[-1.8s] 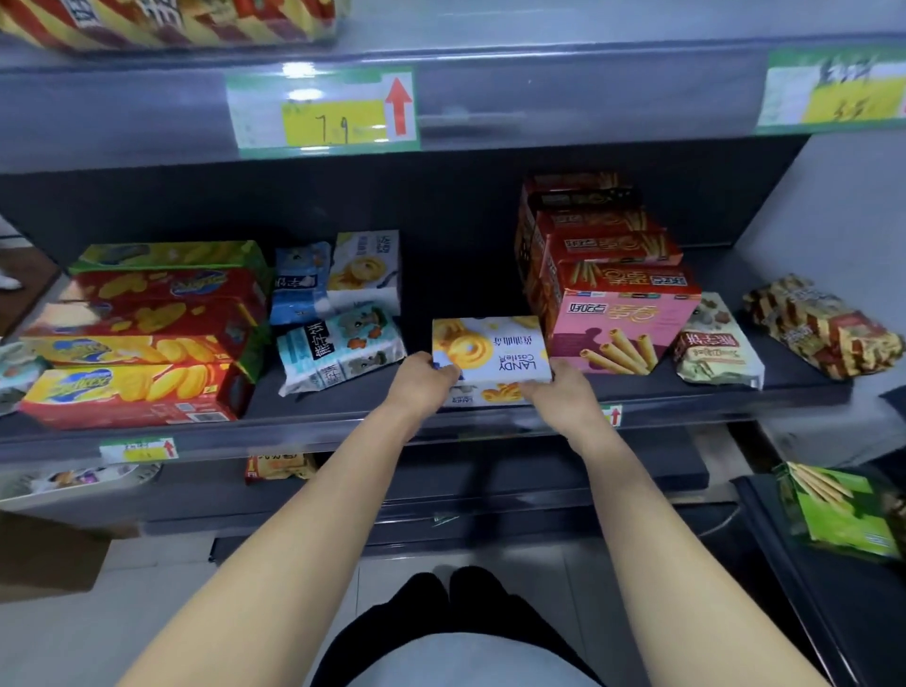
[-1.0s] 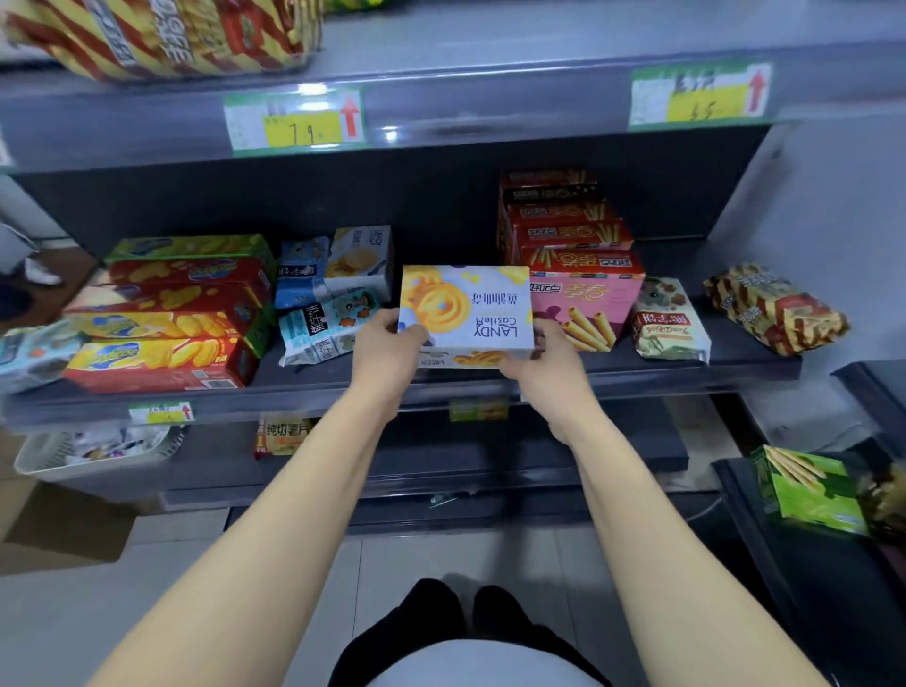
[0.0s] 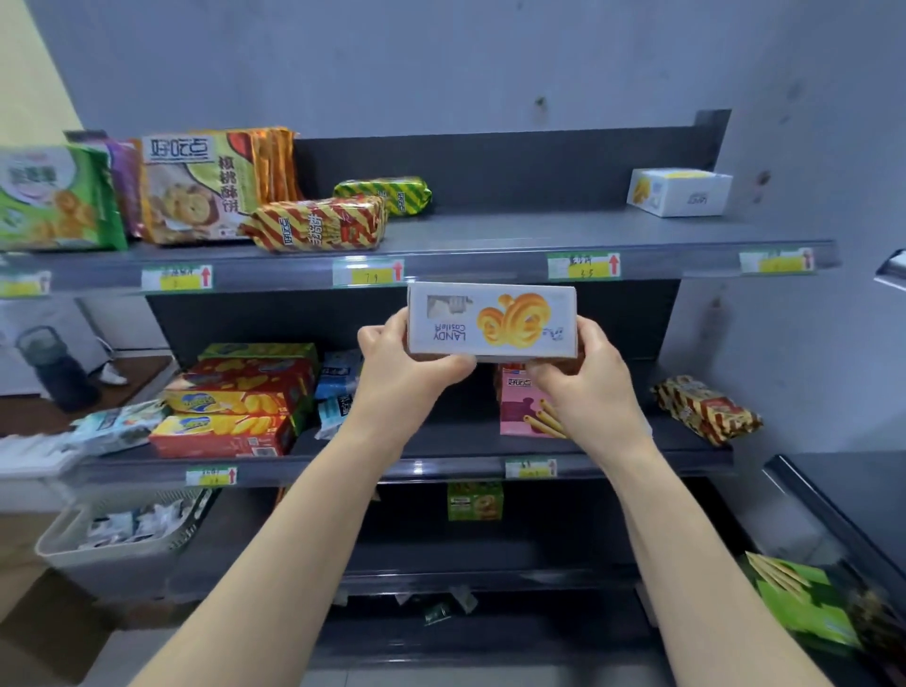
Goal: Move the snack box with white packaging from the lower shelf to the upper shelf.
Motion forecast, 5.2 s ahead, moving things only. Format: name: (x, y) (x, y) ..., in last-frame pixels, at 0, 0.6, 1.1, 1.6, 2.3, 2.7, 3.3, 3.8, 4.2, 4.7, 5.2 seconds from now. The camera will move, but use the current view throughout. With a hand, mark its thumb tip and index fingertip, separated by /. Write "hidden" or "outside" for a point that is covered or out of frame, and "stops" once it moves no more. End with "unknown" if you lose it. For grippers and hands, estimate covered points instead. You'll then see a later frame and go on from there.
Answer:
white Landy Castle cookie box: (491, 320) (466, 275) (461, 174) (391, 115) (364, 133) (367, 147) (386, 143) (382, 123) (349, 149) (372, 161) (375, 179)
green and yellow striped biscuit pack: (385, 195) (385, 195) (385, 195) (385, 195) (385, 195) (385, 195) (385, 195) (385, 195) (395, 184) (467, 175) (467, 175)
left hand: (470, 350)/(446, 308) (454, 275)/(423, 253) (431, 189)/(423, 169) (359, 137)/(359, 107) (333, 144)/(332, 125) (333, 163)/(323, 143) (355, 170)/(362, 157) (337, 119)/(353, 125) (314, 141)/(319, 130) (328, 169)/(344, 149) (335, 183)/(348, 173)
right hand: (524, 357)/(538, 316) (509, 305)/(515, 270) (512, 198)/(519, 153) (436, 140)/(434, 95) (398, 158)/(393, 123) (402, 174)/(394, 137) (424, 164)/(415, 137) (416, 132)/(408, 111) (379, 133)/(380, 139) (401, 187)/(400, 173) (404, 184)/(407, 176)

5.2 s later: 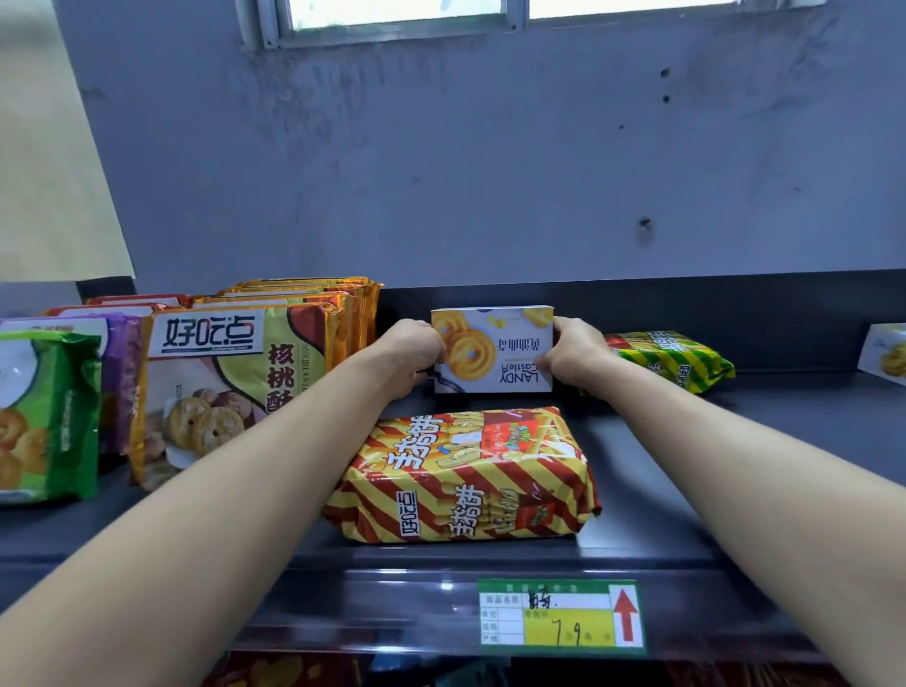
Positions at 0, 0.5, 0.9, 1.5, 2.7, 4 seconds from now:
white Landy Castle cookie box: (493, 348) (491, 352) (511, 325) (489, 339) (489, 359) (489, 359)
left hand: (437, 360)/(453, 340) (440, 357)/(445, 332) (480, 361)/(482, 343) (454, 324)/(449, 288) (465, 345)/(458, 322) outside
right hand: (537, 355)/(535, 340) (552, 348)/(527, 346) (551, 318)/(552, 255) (525, 358)/(512, 279) (529, 314)/(532, 301) outside

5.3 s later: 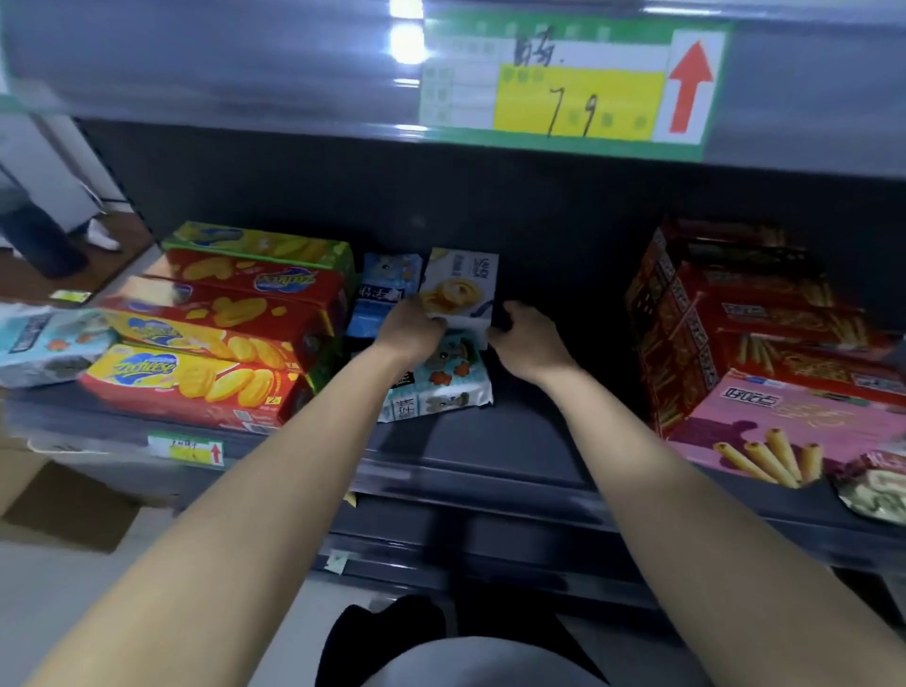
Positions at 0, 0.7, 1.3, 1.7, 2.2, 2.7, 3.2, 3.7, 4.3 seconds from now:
white Landy Castle cookie box: (459, 290) (496, 300) (508, 301) (470, 357) (509, 437) hidden hidden outside outside
left hand: (442, 316)/(438, 314) (465, 316)/(480, 316) (452, 291)/(440, 272) (383, 353)/(418, 339) (368, 458)/(390, 404) unknown
right hand: (492, 324)/(494, 315) (506, 295)/(526, 302) (531, 301)/(548, 299) (513, 359)/(528, 338) (603, 439)/(632, 408) unknown

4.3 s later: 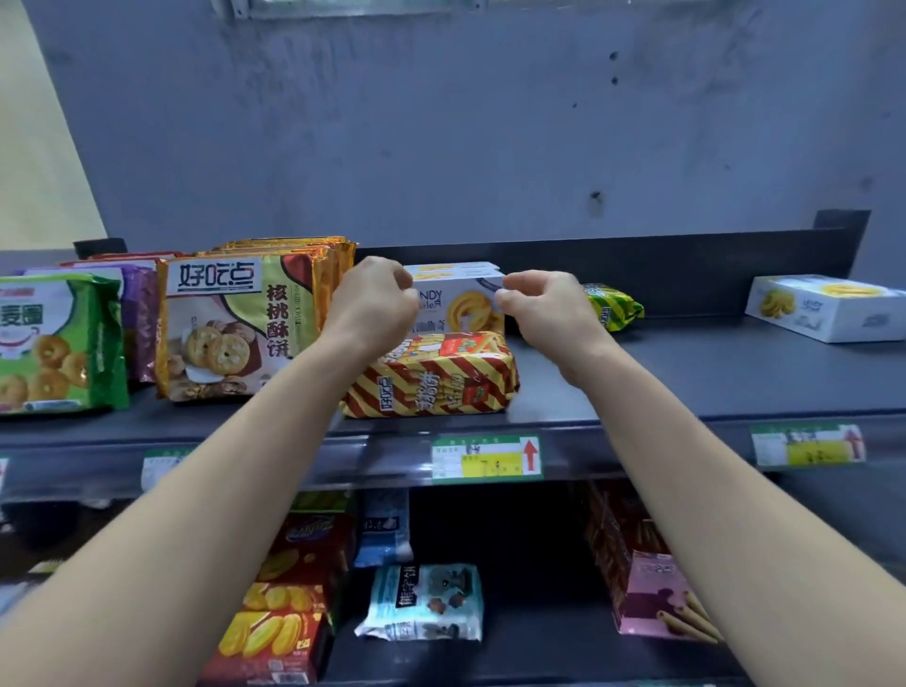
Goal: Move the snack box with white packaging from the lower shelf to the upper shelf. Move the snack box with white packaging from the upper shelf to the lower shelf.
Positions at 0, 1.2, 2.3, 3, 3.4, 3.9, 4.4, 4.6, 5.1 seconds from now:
white Landy Castle cookie box: (828, 307) (828, 307) (822, 310) (819, 315) (832, 311) (822, 277) (720, 236) (627, 224) (446, 277)
left hand: (413, 281)/(411, 279) (882, 290)/(891, 300) (805, 288)/(794, 287) (813, 298)/(788, 292) (843, 304)/(807, 301) (818, 298)/(764, 260) (689, 227)/(674, 210) (591, 231)/(583, 214) (407, 286)/(393, 269)
right hand: (503, 287)/(505, 275) outside (881, 304)/(879, 307) (890, 302)/(878, 312) (894, 304)/(890, 298) (868, 303)/(873, 243) (775, 240)/(771, 205) (674, 218)/(696, 188) (473, 263)/(509, 203)

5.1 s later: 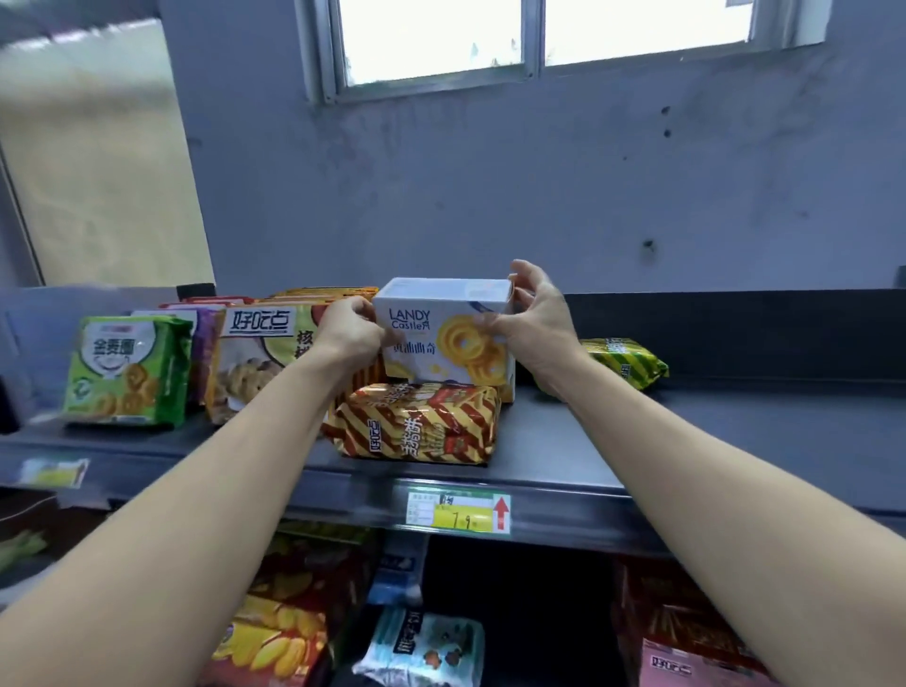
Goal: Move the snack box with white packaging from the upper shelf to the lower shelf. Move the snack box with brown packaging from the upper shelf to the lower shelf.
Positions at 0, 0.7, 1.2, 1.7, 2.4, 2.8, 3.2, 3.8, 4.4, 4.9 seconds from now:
white Landy Castle cookie box: (444, 331) (450, 361) (454, 362) (459, 368) stops
brown and yellow striped biscuit pack: (415, 422) (415, 422) (415, 422) (415, 422) (415, 422) (454, 424) (434, 337) (833, 296) outside outside
left hand: (406, 339)/(394, 324) (399, 354)/(394, 338) (398, 361)/(394, 349) (400, 338)/(403, 332) (451, 426)/(450, 428) (478, 417)/(456, 416) (461, 373)/(443, 348) (817, 330)/(811, 298) outside outside
right hand: (465, 321)/(510, 264) (494, 380)/(489, 353) (501, 375)/(507, 357) (540, 364)/(545, 348) (524, 372)/(515, 372) (486, 395)/(499, 386) (502, 365)/(503, 342) (874, 340)/(889, 320) outside outside

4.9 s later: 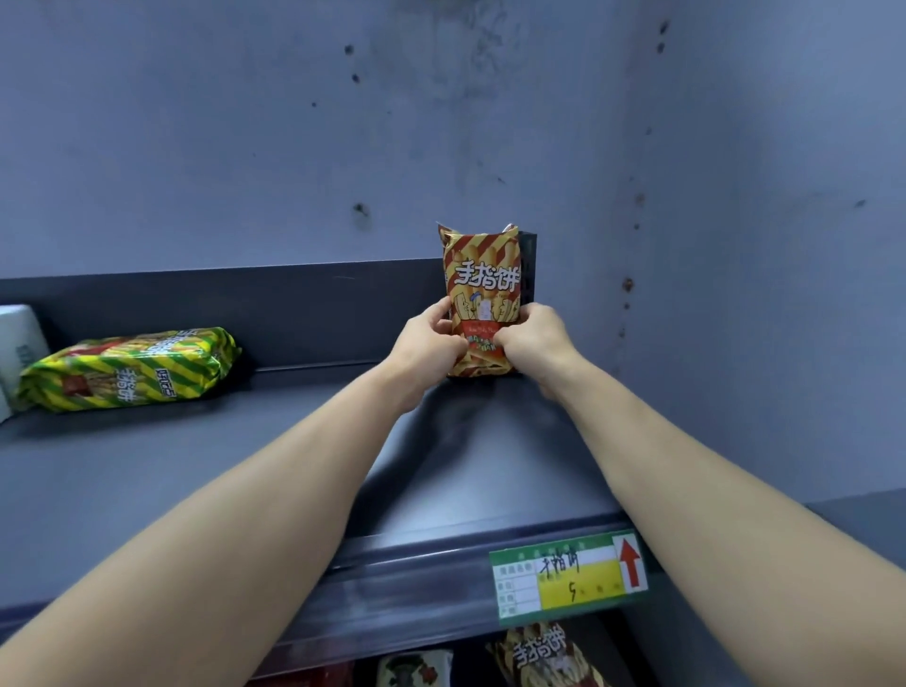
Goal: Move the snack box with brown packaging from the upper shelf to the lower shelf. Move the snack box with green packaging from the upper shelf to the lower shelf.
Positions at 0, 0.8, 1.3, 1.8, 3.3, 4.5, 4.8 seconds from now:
brown and yellow striped biscuit pack: (481, 300) (488, 298) (472, 276) stops
green and yellow striped biscuit pack: (130, 368) (130, 368) (130, 368) (130, 367) (421, 270) (484, 312) (484, 312)
left hand: (471, 345)/(471, 296) (471, 348)/(459, 306) (324, 270)/(324, 249) (45, 349)/(66, 342) (392, 306)/(373, 295) (427, 350)/(434, 328) (251, 477)/(286, 440)
right hand: (487, 331)/(495, 316) (498, 343)/(515, 312) (367, 234)/(368, 207) (161, 357)/(149, 346) (453, 317)/(454, 240) (527, 325)/(537, 286) (307, 450)/(324, 386)

